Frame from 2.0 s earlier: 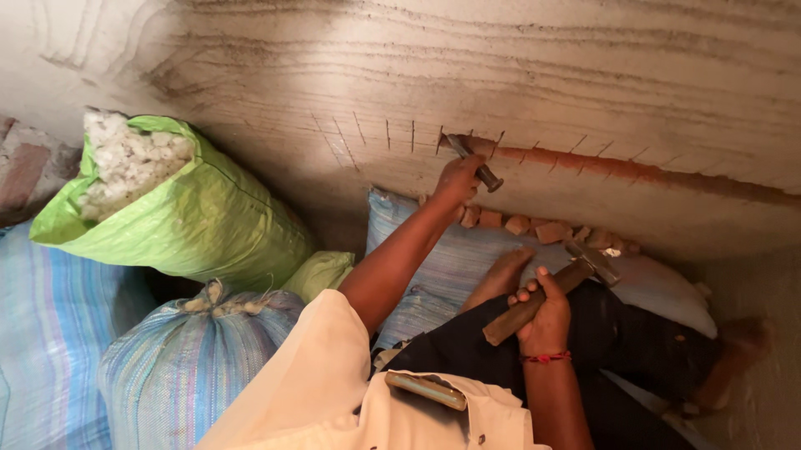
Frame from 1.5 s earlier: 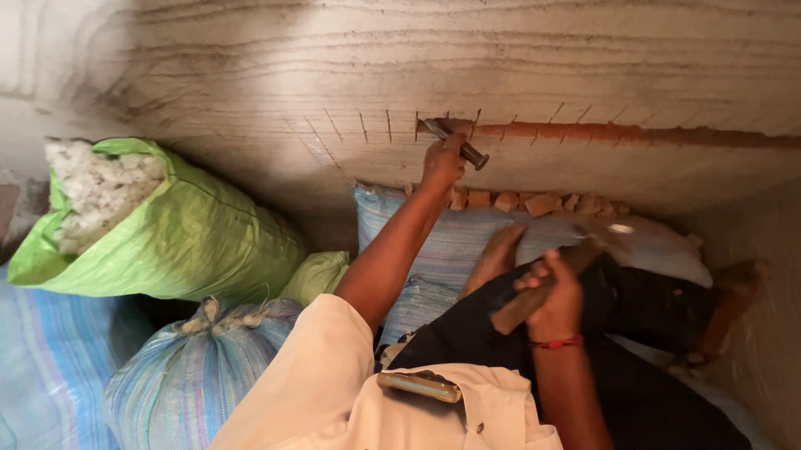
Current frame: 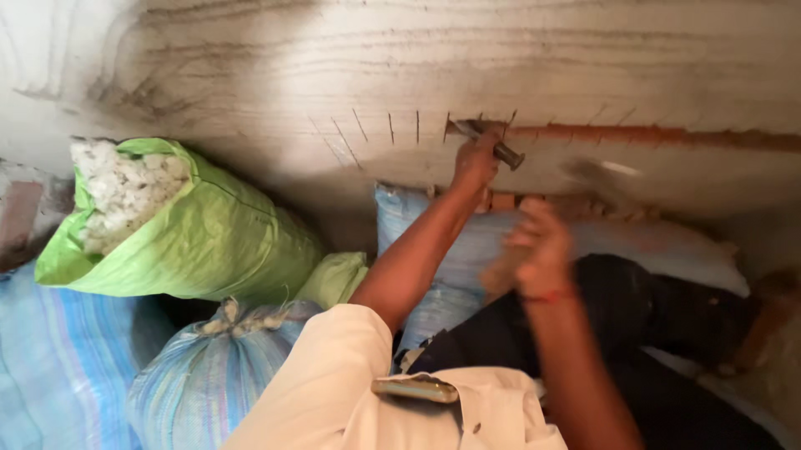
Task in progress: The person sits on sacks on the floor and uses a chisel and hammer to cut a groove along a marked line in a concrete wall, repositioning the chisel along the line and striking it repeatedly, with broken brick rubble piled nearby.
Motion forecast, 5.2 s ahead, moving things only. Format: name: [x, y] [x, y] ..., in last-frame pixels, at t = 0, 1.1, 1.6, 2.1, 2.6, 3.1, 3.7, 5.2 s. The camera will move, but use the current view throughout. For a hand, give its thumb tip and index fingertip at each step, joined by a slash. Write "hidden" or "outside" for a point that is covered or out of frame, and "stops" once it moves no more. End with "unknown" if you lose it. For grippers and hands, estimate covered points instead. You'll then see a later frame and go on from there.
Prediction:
steel chisel: [488, 143] [471, 143] [466, 146] [459, 172] [441, 161] [449, 146] [446, 145] [459, 138]
wooden-handled hammer: [553, 228] [639, 262] [648, 322] [651, 333] [654, 337] [650, 337] [648, 338] [499, 220]
left hand: [495, 131]/[499, 147] [477, 129]/[478, 132] [471, 135]/[476, 154] [467, 169]/[468, 185] [453, 154]/[452, 170] [454, 134]/[448, 153] [451, 133]/[447, 150] [459, 124]/[474, 129]
right hand: [535, 212]/[535, 212] [632, 247]/[625, 245] [655, 298]/[649, 311] [659, 309]/[655, 319] [667, 315]/[657, 334] [662, 314]/[653, 335] [657, 313]/[650, 331] [503, 212]/[496, 210]

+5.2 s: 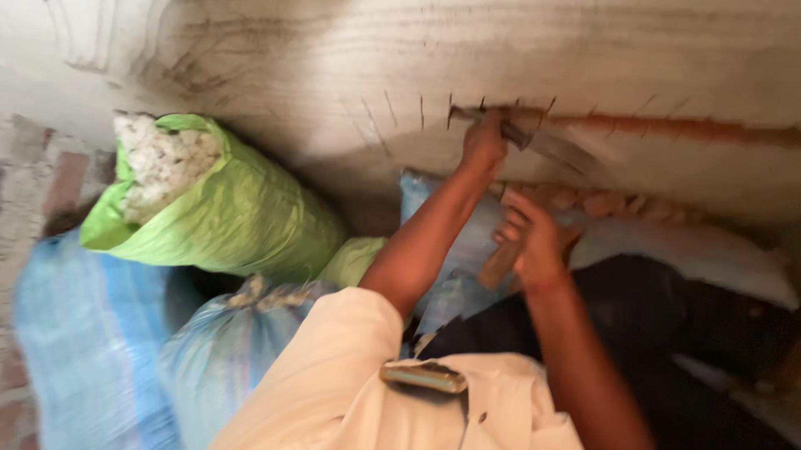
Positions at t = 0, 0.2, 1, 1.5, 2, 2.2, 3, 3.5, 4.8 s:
wooden-handled hammer: [531, 212] [600, 228] [518, 214] [517, 213] [511, 211] [576, 215] [507, 214] [664, 285] [643, 291]
left hand: [495, 111]/[510, 116] [494, 105]/[505, 118] [493, 101]/[497, 122] [491, 102]/[496, 122] [492, 100]/[496, 120] [491, 97]/[497, 116] [498, 105]/[498, 125] [500, 103]/[500, 127] [484, 105]/[486, 125]
right hand: [535, 204]/[528, 202] [602, 205]/[601, 208] [506, 204]/[506, 204] [509, 200]/[509, 202] [498, 198]/[499, 203] [566, 199]/[563, 203] [499, 202]/[497, 207] [666, 260]/[663, 271] [646, 264]/[644, 281]

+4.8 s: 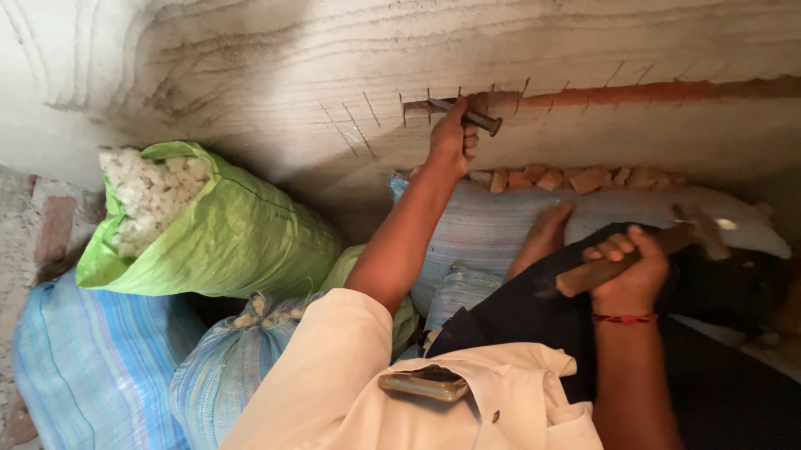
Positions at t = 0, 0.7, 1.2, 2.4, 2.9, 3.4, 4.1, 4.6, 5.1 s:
wooden-handled hammer: [640, 255] [579, 205] [532, 191] [598, 224] [600, 225] [640, 228] [600, 231] [576, 237] [496, 209]
right hand: [639, 229]/[639, 245] [569, 180]/[565, 185] [524, 181]/[517, 179] [590, 203]/[592, 213] [596, 203]/[597, 216] [638, 201]/[636, 213] [597, 204]/[594, 220] [566, 216]/[561, 223] [495, 196]/[494, 197]

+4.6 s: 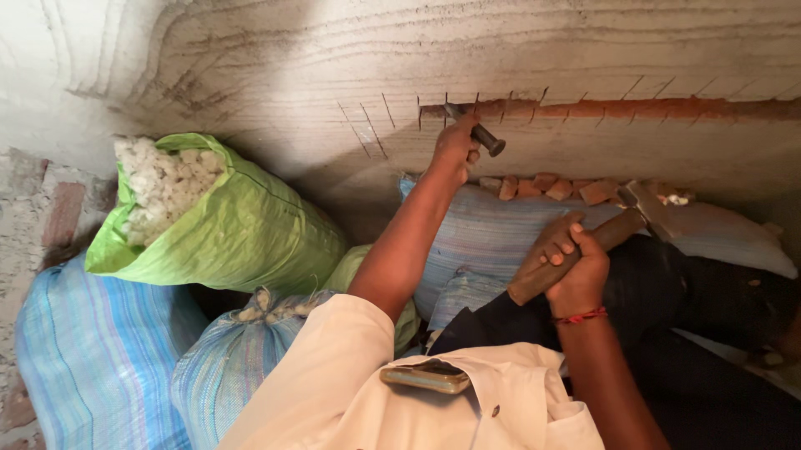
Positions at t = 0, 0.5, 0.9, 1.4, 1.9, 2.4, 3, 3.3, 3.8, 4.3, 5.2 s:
wooden-handled hammer: [586, 249] [507, 216] [626, 245] [619, 229] [632, 226] [601, 231] [494, 219] [619, 242] [594, 259] [603, 258] [628, 244]
left hand: [475, 114]/[479, 125] [480, 110]/[479, 130] [479, 112]/[477, 131] [479, 107]/[479, 129] [480, 105]/[481, 124] [481, 104]/[477, 126] [480, 106]/[478, 127] [482, 105]/[481, 126] [481, 121]/[484, 136] [491, 123]/[482, 142] [486, 128]/[474, 143]
right hand: [576, 228]/[571, 234] [506, 203]/[505, 205] [575, 215]/[574, 217] [618, 198]/[600, 210] [613, 205]/[603, 220] [584, 202]/[574, 203] [490, 205]/[493, 215] [620, 212]/[619, 222] [592, 236]/[591, 238] [600, 238]/[599, 242] [593, 206]/[586, 218]

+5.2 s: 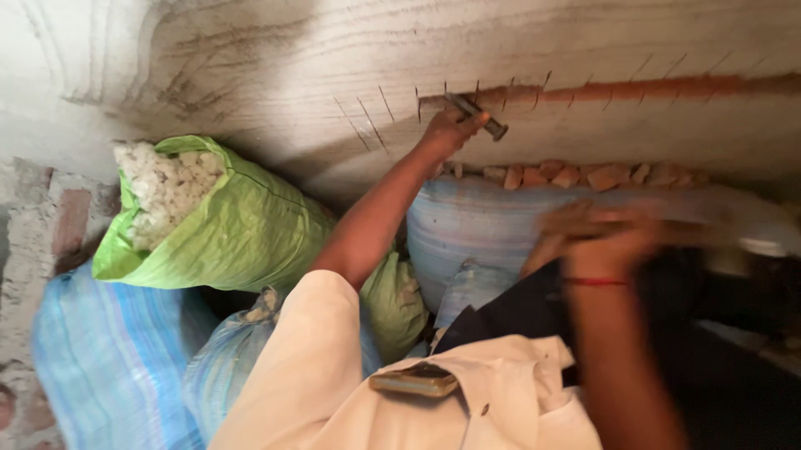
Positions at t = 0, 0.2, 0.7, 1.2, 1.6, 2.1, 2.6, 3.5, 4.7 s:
steel chisel: [476, 115] [475, 114] [476, 114] [475, 113] [474, 114] [478, 111] [478, 111] [472, 145] [422, 178]
wooden-handled hammer: [638, 230] [503, 206] [535, 196] [555, 203] [516, 203] [537, 229] [544, 184] [669, 271] [706, 302]
left hand: [488, 116]/[475, 132] [488, 115]/[474, 132] [487, 112]/[476, 129] [485, 112]/[472, 129] [485, 110]/[473, 127] [489, 97]/[470, 122] [491, 97]/[471, 121] [486, 122]/[494, 132] [430, 162]/[432, 173]
right hand: [601, 192]/[593, 205] [493, 185]/[494, 192] [520, 184]/[519, 190] [546, 191]/[543, 190] [495, 192]/[501, 200] [534, 225]/[537, 222] [543, 181]/[548, 179] [666, 283]/[683, 271] [668, 297]/[706, 296]

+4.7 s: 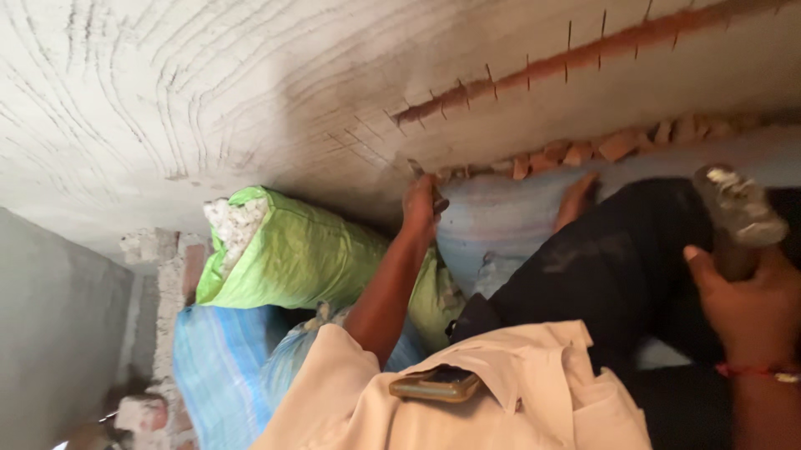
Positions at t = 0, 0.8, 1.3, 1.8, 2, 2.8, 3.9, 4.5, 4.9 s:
steel chisel: [427, 185] [446, 130] [396, 139] [395, 140] [417, 156] [438, 198] [406, 138] [436, 128] [440, 127]
wooden-handled hammer: [741, 256] [737, 256] [729, 263] [708, 295] [725, 272] [719, 276] [728, 283] [676, 234] [574, 207]
left hand: [430, 170]/[436, 179] [455, 138]/[441, 151] [404, 148]/[395, 145] [400, 149]/[389, 159] [428, 165]/[418, 170] [449, 188]/[447, 197] [399, 111]/[412, 126] [425, 112]/[431, 119] [430, 112]/[436, 118]
right hand: [693, 258]/[741, 249] [686, 257]/[710, 272] [682, 258]/[694, 281] [695, 262]/[695, 273] [688, 263]/[690, 289] [665, 272]/[682, 279] [682, 281]/[694, 297] [632, 239]/[645, 242] [541, 217]/[558, 219]

